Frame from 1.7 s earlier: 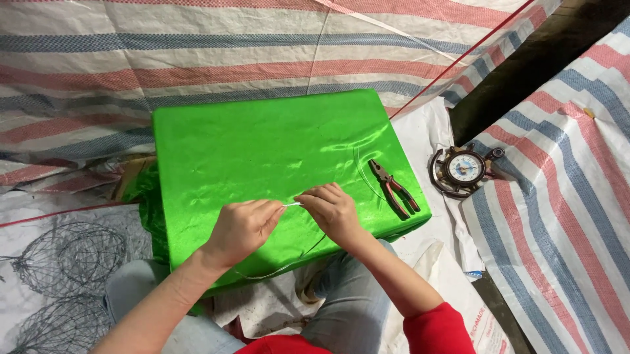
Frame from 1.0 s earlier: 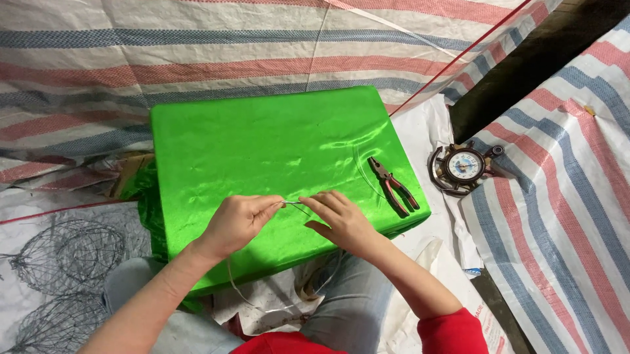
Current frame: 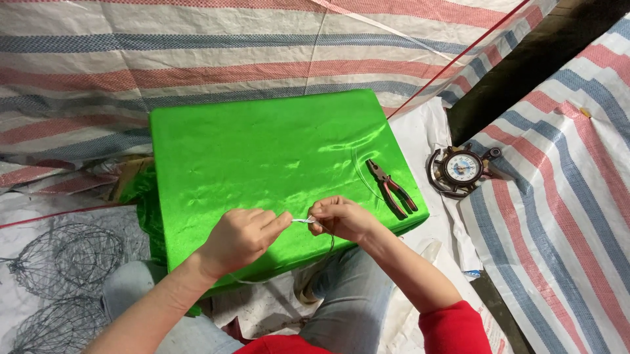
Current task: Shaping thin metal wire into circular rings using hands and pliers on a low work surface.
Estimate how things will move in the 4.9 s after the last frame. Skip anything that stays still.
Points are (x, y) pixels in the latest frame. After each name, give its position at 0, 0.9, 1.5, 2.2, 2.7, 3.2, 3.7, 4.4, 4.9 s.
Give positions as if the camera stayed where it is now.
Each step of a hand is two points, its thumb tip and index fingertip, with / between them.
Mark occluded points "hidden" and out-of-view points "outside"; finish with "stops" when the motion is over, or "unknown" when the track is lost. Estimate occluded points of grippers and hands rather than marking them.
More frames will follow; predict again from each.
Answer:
silver wire ring: (281, 252) (272, 245) (288, 284) (272, 231) (267, 202) (274, 192) (279, 199) (280, 205) (279, 209)
red-handled pliers: (389, 186) (389, 186) (389, 186) (385, 182) (398, 177) (306, 244) (306, 233) (307, 244) (321, 255)
left hand: (279, 222)/(294, 210) (274, 214)/(282, 205) (273, 274)/(287, 268) (248, 191)/(254, 188) (239, 178)/(253, 180) (263, 199)/(265, 192) (275, 212)/(276, 206) (280, 223)/(282, 215) (287, 236)/(294, 227)
right hand: (315, 211)/(316, 219) (300, 208)/(300, 206) (320, 296)/(314, 290) (383, 196)/(400, 186) (399, 183)/(394, 180) (312, 267)/(292, 246) (305, 255)/(291, 234) (304, 262)/(293, 250) (318, 273)/(310, 260)

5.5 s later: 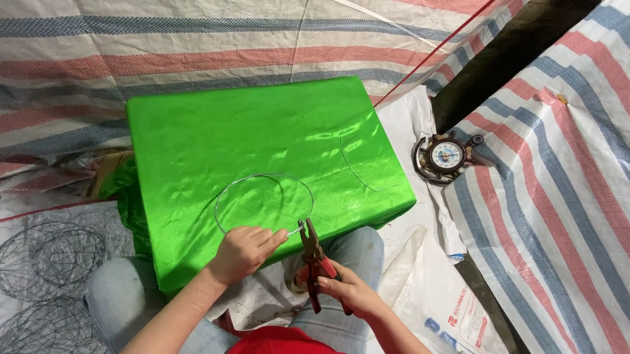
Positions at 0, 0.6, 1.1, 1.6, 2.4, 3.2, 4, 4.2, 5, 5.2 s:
silver wire ring: (264, 206) (262, 203) (283, 185) (273, 191) (255, 174) (268, 202) (271, 210) (269, 213) (256, 200) (263, 205)
red-handled pliers: (317, 261) (315, 258) (311, 244) (295, 269) (326, 195) (311, 200) stops
left hand: (276, 238)/(285, 231) (276, 238)/(283, 232) (230, 238)/(220, 231) (233, 203)/(243, 196) (188, 188)/(195, 177) (202, 185)/(219, 198) (215, 182)/(230, 203) (203, 184)/(230, 200) (219, 192)/(230, 194) (231, 198)/(244, 198)
right hand: (321, 280)/(306, 267) (317, 275)/(313, 271) (306, 262)/(301, 246) (300, 292)/(292, 284) (325, 205)/(328, 197) (331, 181)/(315, 182) (323, 172)/(310, 181) (325, 173)/(313, 182) (323, 208)/(343, 192) (316, 222)/(338, 203)

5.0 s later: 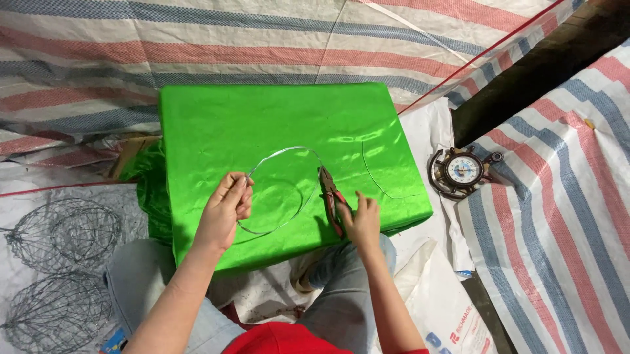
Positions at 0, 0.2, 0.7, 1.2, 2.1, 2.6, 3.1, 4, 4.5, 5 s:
silver wire ring: (278, 191) (284, 196) (292, 190) (272, 177) (272, 181) (270, 186) (272, 188) (309, 220) (315, 233) (316, 211)
red-handled pliers: (332, 197) (332, 196) (366, 217) (323, 253) (324, 251) (327, 255) (347, 231) (321, 227) stops
left hand: (243, 180)/(253, 183) (254, 186)/(266, 187) (282, 205)/(292, 200) (296, 219)/(296, 215) (297, 222)/(300, 228) (294, 227)/(298, 224) (293, 231)/(293, 235) (286, 196)/(291, 210) (288, 196)/(290, 210) (293, 197)/(296, 212)
right hand: (337, 206)/(357, 192) (328, 220)/(351, 203) (346, 243)/(345, 241) (327, 289)/(306, 268) (326, 278)/(317, 263) (333, 282)/(324, 265) (362, 259)/(355, 235) (321, 254)/(308, 234) (322, 248)/(313, 214) (323, 251)/(312, 232)

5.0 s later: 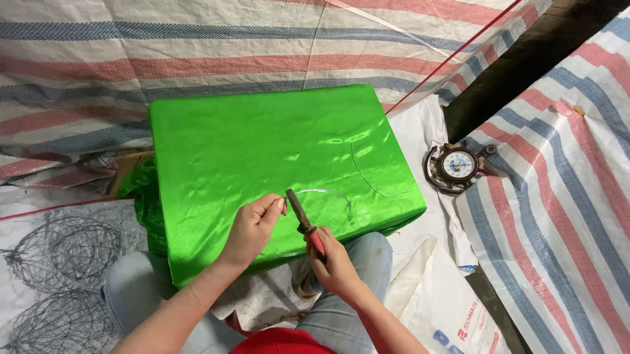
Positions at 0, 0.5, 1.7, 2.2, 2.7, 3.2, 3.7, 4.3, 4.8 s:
silver wire ring: (305, 216) (300, 197) (270, 176) (236, 156) (247, 161) (257, 161) (250, 179) (271, 187) (283, 190)
red-handled pliers: (308, 229) (315, 227) (320, 223) (321, 218) (319, 201) stops
left hand: (281, 204)/(285, 219) (293, 202)/(295, 209) (217, 176)/(222, 177) (185, 175)/(192, 184) (200, 174)/(210, 183) (213, 179)/(223, 188) (237, 199)/(201, 200) (253, 223)/(251, 213) (259, 220)/(269, 229)
right hand: (315, 256)/(303, 238) (317, 263)/(307, 243) (319, 247)/(316, 221) (328, 246)/(325, 216) (278, 219)/(281, 203) (260, 210)/(259, 210) (276, 199)/(275, 197) (275, 214)/(283, 199) (269, 203)/(267, 209)

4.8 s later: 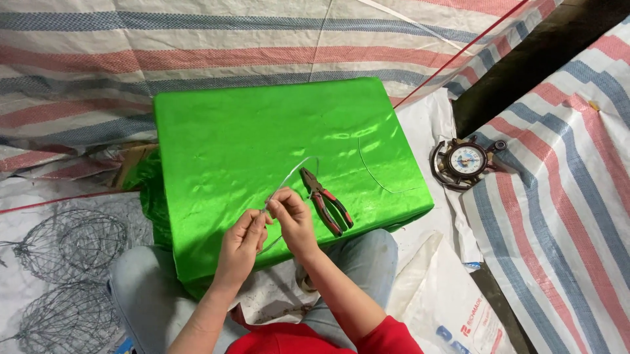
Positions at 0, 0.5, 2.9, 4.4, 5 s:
silver wire ring: (285, 187) (282, 184) (216, 151) (221, 171) (221, 171)
left hand: (261, 217)/(271, 226) (254, 220)/(258, 218) (249, 184)/(248, 179) (248, 213)/(251, 201) (245, 210)/(250, 197)
right hand: (271, 200)/(269, 206) (259, 211)/(266, 212) unknown

